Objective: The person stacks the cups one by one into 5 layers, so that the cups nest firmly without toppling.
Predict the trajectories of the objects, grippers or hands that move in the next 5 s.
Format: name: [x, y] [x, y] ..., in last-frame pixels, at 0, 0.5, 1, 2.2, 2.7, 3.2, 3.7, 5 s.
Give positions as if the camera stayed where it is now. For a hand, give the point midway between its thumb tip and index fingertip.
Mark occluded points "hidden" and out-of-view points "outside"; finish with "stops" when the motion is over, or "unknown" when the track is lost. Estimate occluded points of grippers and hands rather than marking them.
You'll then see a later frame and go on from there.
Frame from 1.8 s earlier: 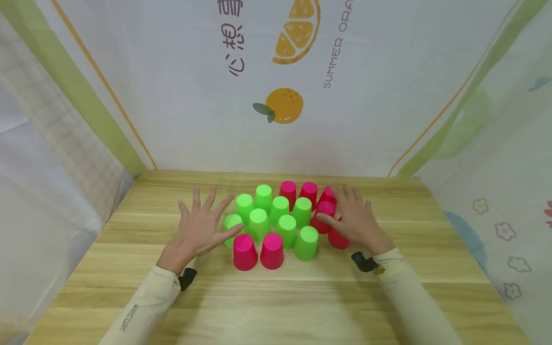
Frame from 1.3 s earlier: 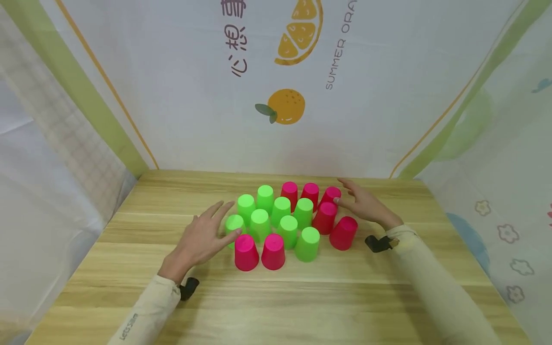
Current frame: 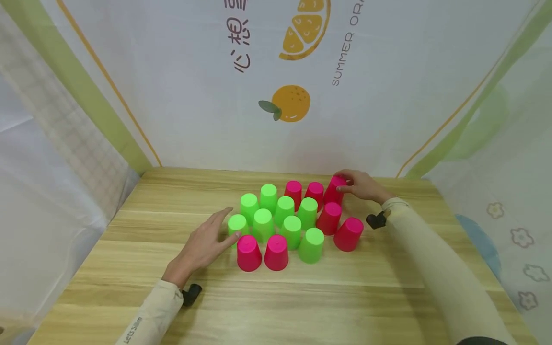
pink plastic cup: [335, 190] [331, 182] [324, 177] [319, 174] stops
green plastic cup: [237, 228] [237, 228] [237, 228] [237, 228] [237, 228] [238, 227] [230, 221] [279, 162]
left hand: [232, 221] [233, 221] [236, 222] [236, 222] [236, 224] [234, 223] [226, 214] [277, 154]
right hand: [332, 183] [327, 172] [320, 169] [319, 165] [330, 164] [337, 176] [345, 194] [349, 209]

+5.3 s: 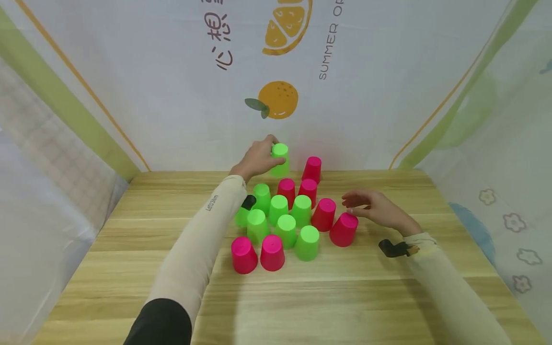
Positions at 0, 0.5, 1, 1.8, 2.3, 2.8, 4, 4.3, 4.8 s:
green plastic cup: [280, 161] [290, 167] [294, 170] [297, 170] [296, 169] [291, 171] stops
pink plastic cup: [343, 230] [343, 230] [343, 230] [343, 230] [343, 230] [343, 229] [352, 211] [350, 199] [343, 183]
left hand: [278, 153] [287, 162] [290, 166] [290, 166] [285, 163] [271, 159] [239, 236] [239, 240] [244, 245]
right hand: [341, 206] [344, 208] [343, 207] [343, 211] [344, 220] [344, 221] [352, 202] [349, 190] [340, 171]

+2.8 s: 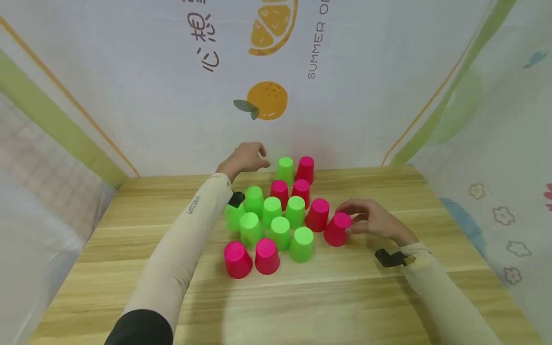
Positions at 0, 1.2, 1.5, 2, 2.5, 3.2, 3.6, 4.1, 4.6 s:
pink plastic cup: [337, 229] [345, 211] [343, 200] [335, 184] [307, 172] [273, 159] [267, 164] [265, 171] [263, 174]
left hand: [262, 161] [230, 240] [230, 244] [235, 249] [233, 252] stops
right hand: [338, 221] [344, 202] [341, 190] [331, 172] [304, 159] [269, 147] [262, 152] [259, 160] [259, 164]

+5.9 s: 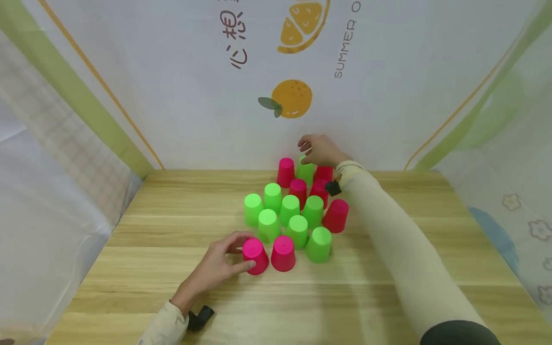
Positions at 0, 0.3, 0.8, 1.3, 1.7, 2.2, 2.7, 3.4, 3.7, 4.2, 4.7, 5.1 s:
pink plastic cup: [254, 257] [255, 256] [248, 248] [250, 220] [256, 181] [259, 162] [261, 165] [264, 171] [267, 172] stops
pink plastic cup: [336, 216] [336, 216] [336, 216] [336, 216] [336, 216] [336, 216] [336, 216] [336, 216] [336, 216] [336, 216] [340, 215] [342, 206]
left hand: [252, 252] [251, 250] [245, 241] [245, 212] [251, 173] [253, 153] [255, 155] [258, 164] [260, 165] [260, 166] [255, 164] [248, 186]
right hand: [296, 156] [312, 163] [330, 191] [337, 209] [336, 209] [335, 208] [335, 209] [335, 209] [335, 209] [334, 209] [337, 207] [339, 197]

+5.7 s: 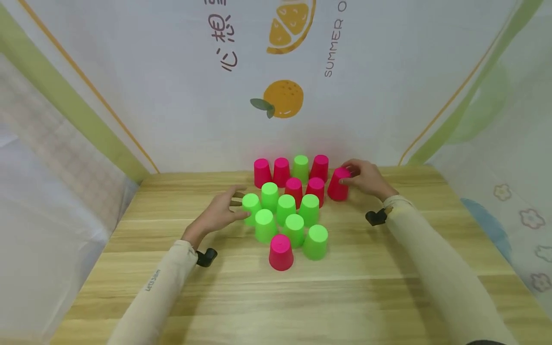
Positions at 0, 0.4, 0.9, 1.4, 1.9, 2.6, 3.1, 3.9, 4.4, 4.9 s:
pink plastic cup: [339, 185] [340, 173] stops
green plastic cup: [251, 209] [251, 209] [248, 207] [244, 195] [250, 179] [261, 158] [269, 153] stops
left hand: [244, 201] [248, 204] [244, 201] [239, 188] [244, 172] [256, 149] [264, 143] [264, 144] [249, 156] [253, 190]
right hand: [337, 174] [338, 162] [337, 160] [336, 161] [337, 161] [350, 165] [335, 185] [312, 239] stops

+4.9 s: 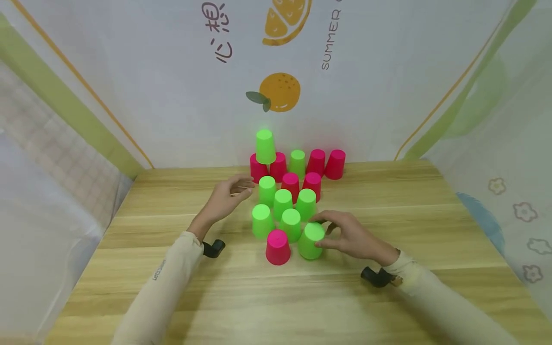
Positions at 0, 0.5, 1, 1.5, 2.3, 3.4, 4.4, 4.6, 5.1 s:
green plastic cup: [311, 241] [313, 233] [313, 216] [308, 191] [295, 153] [288, 148] stops
green plastic cup: [262, 221] [262, 221] [262, 221] [262, 221] [262, 221] [264, 222] [256, 213] [255, 206] [264, 189]
left hand: [249, 185] [254, 202] [260, 212] [260, 215] [257, 219] [260, 220] [252, 210] [251, 203] [261, 182]
right hand: [307, 236] [309, 226] [309, 208] [305, 181] [289, 143] [283, 136] [284, 135] [289, 137] [303, 161]

